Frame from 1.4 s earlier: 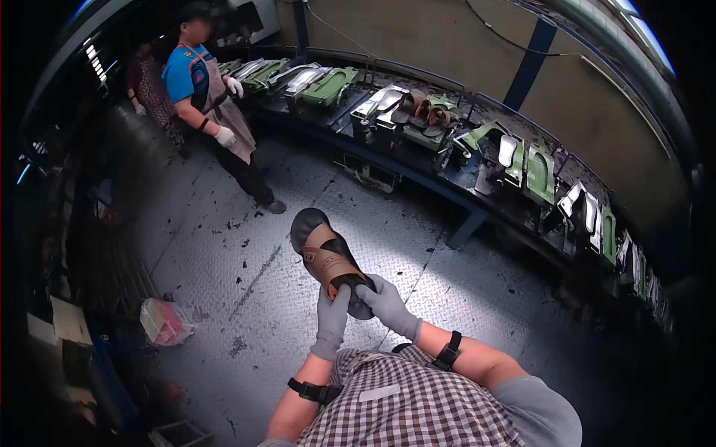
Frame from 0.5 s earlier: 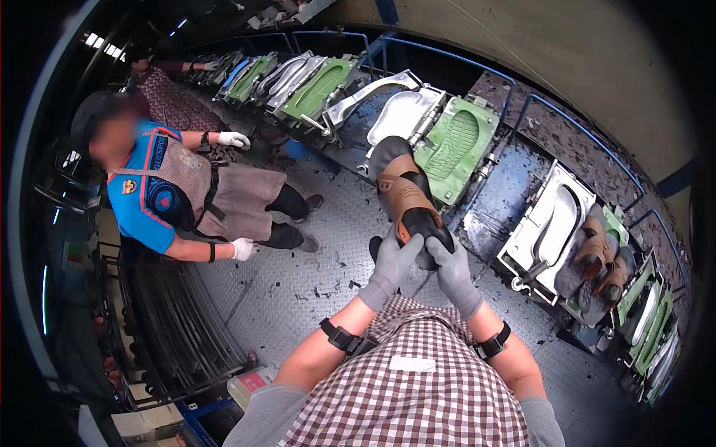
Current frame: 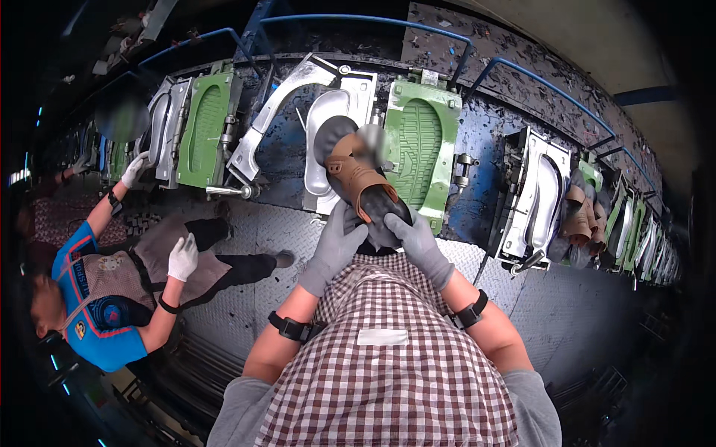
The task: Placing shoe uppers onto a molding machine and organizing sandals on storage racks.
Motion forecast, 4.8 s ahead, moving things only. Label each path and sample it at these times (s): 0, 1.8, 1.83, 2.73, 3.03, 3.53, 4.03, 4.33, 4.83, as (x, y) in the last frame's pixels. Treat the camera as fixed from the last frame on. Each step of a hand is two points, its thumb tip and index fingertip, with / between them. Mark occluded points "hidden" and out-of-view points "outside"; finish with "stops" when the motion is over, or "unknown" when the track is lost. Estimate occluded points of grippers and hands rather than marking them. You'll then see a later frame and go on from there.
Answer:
brown cross-strap sandal upper: (360, 181) (555, 189) (559, 194) (539, 386) (556, 391) (543, 425) hidden hidden hidden
silver metal shoe last: (545, 203) (540, 195) (541, 198) hidden hidden hidden hidden (448, 178) (448, 178)
left hand: (364, 225)/(355, 196) (547, 204)/(538, 184) (548, 202)/(543, 180) (538, 296)/(535, 288) (559, 304)/(554, 297) (555, 354)/(552, 347) (518, 392)/(512, 385) (473, 417)/(464, 412) (491, 421)/(478, 418)
right hand: (389, 216)/(383, 211) (531, 210)/(529, 209) (540, 208)/(537, 207) (540, 386)/(536, 385) (555, 393)/(554, 392) (540, 432)/(537, 432) (570, 380)/(569, 374) (575, 377)/(574, 371) (579, 319)/(611, 275)

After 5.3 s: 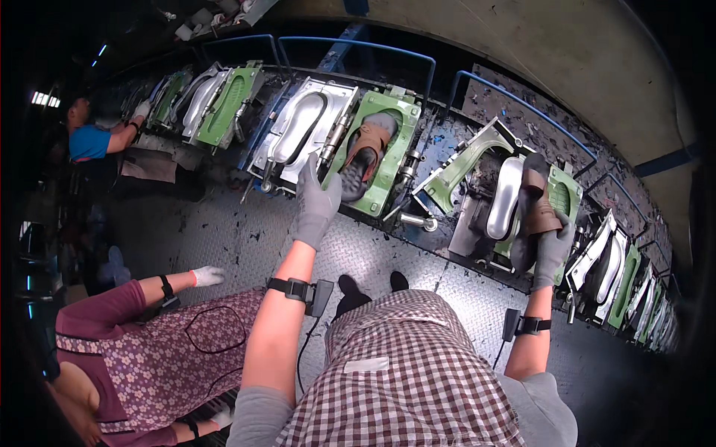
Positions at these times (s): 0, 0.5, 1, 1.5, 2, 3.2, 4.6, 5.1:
brown cross-strap sandal upper: (367, 153) (373, 140) (358, 153) (331, 102) (297, 152) (312, 133) hidden hidden
brown cross-strap sandal upper: (537, 212) (527, 196) (527, 196) (527, 196) (527, 196) (527, 196) hidden hidden
hinged silver mold frame: (276, 131) (276, 131) (268, 115) (280, 122) (280, 122) (280, 122) hidden hidden
silver metal shoe last: (299, 127) (299, 127) (299, 127) (284, 151) hidden hidden hidden hidden
left hand: (336, 172)/(315, 149) (361, 169)/(355, 151) (263, 155)/(262, 134) (289, 142)/(305, 143) (275, 139)/(291, 144) (299, 238)/(298, 227) (558, 431)/(560, 425) (585, 407)/(581, 400)
right hand: (548, 217)/(553, 205) (372, 190)/(395, 174) (377, 175)/(386, 169) (321, 135)/(330, 118) (283, 163)/(297, 159) (370, 369)/(379, 364) outside outside

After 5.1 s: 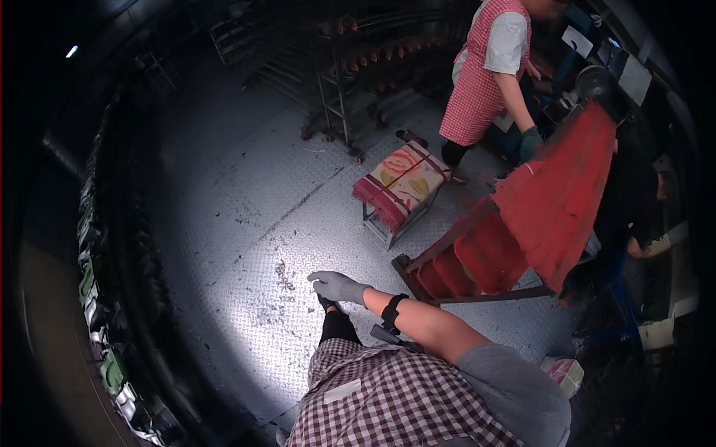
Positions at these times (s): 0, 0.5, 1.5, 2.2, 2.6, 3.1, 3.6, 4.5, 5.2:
brown cross-strap sandal upper: hidden hidden hidden (295, 141) (243, 362) outside outside hidden hidden
brown cross-strap sandal upper: hidden hidden hidden (308, 153) (240, 339) outside outside hidden hidden
brown cross-strap sandal upper: hidden hidden hidden (364, 135) (254, 186) (190, 383) outside hidden hidden
brown cross-strap sandal upper: hidden hidden hidden (371, 130) (246, 175) (169, 382) outside hidden hidden
left hand: (275, 417)/(282, 418) (278, 148)/(277, 149) (379, 98)/(378, 102) (298, 155)/(293, 158) (251, 344)/(259, 356) outside outside unknown
right hand: (318, 284)/(313, 278) (393, 170)/(392, 169) (398, 83)/(399, 83) (373, 150)/(377, 156) (262, 180)/(259, 177) (184, 363)/(177, 365) outside unknown

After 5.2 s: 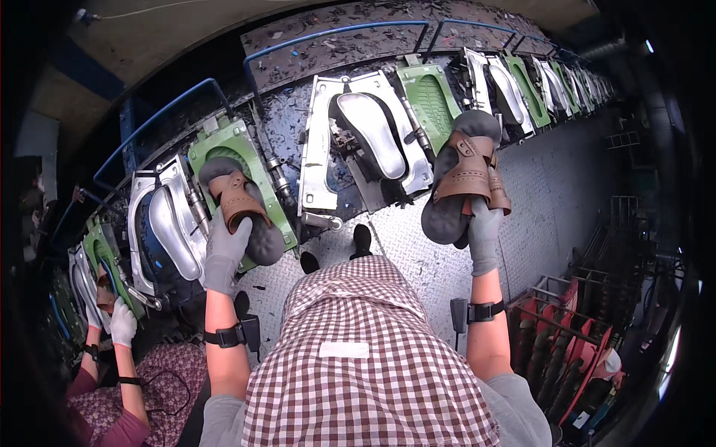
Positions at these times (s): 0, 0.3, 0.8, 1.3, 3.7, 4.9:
brown cross-strap sandal upper: (239, 208) (268, 183) stops
brown cross-strap sandal upper: (462, 175) (467, 124) (474, 107) (471, 111) (458, 111) (458, 111)
brown cross-strap sandal upper: (491, 190) (497, 124) (555, 91) (552, 94) (542, 89) (509, 70)
silver metal shoe last: (507, 91) (507, 91) (507, 91) (507, 91) (507, 91) (508, 120)
left hand: (243, 222)/(222, 207) (396, 185)/(366, 139) (463, 158)/(444, 145) (448, 144)/(428, 124) (513, 110)/(492, 101) (514, 115)/(501, 109)
right hand: (476, 191)/(487, 172) (463, 150)/(468, 138) (542, 104)/(548, 109) (465, 145)/(452, 130) (543, 110)/(540, 107) (516, 94)/(512, 87)

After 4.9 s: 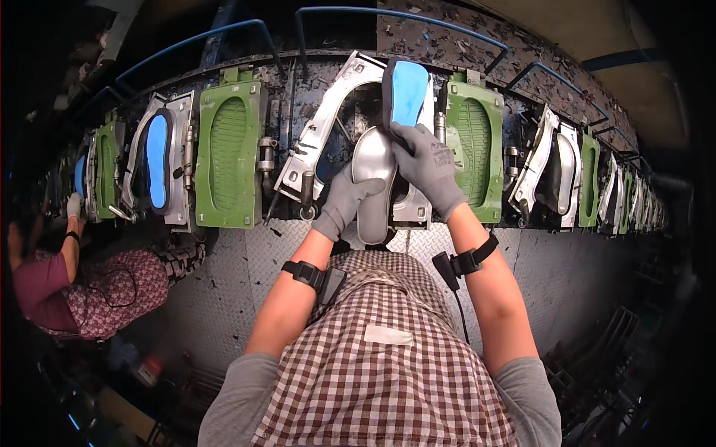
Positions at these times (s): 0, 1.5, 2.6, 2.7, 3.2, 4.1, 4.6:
brown cross-strap sandal upper: (407, 98) (333, 132) hidden hidden hidden hidden hidden
left hand: (379, 180)/(376, 161) (341, 215)/(332, 201) (595, 275)/(592, 274) (600, 313)/(598, 311) (602, 337)/(600, 332) (580, 387)/(578, 383) (575, 386)/(574, 385)
right hand: (397, 144)/(395, 130) (503, 246)/(504, 224) (573, 355)/(571, 355) (568, 363)/(564, 362) (574, 368)/(571, 367) (568, 398)/(565, 402) (565, 398)/(567, 401)

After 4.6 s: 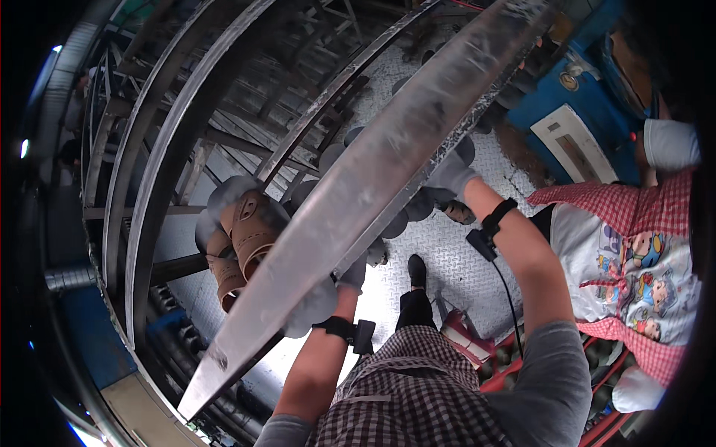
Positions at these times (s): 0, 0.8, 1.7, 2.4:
bunch of brown sandal uppers: hidden (361, 277) outside outside
bunch of brown sandal uppers: hidden (441, 197) outside outside
left hand: (348, 240)/(348, 236) (334, 284)/(330, 280) outside outside
right hand: (402, 180)/(393, 137) (445, 193)/(438, 196) (223, 446)/outside outside

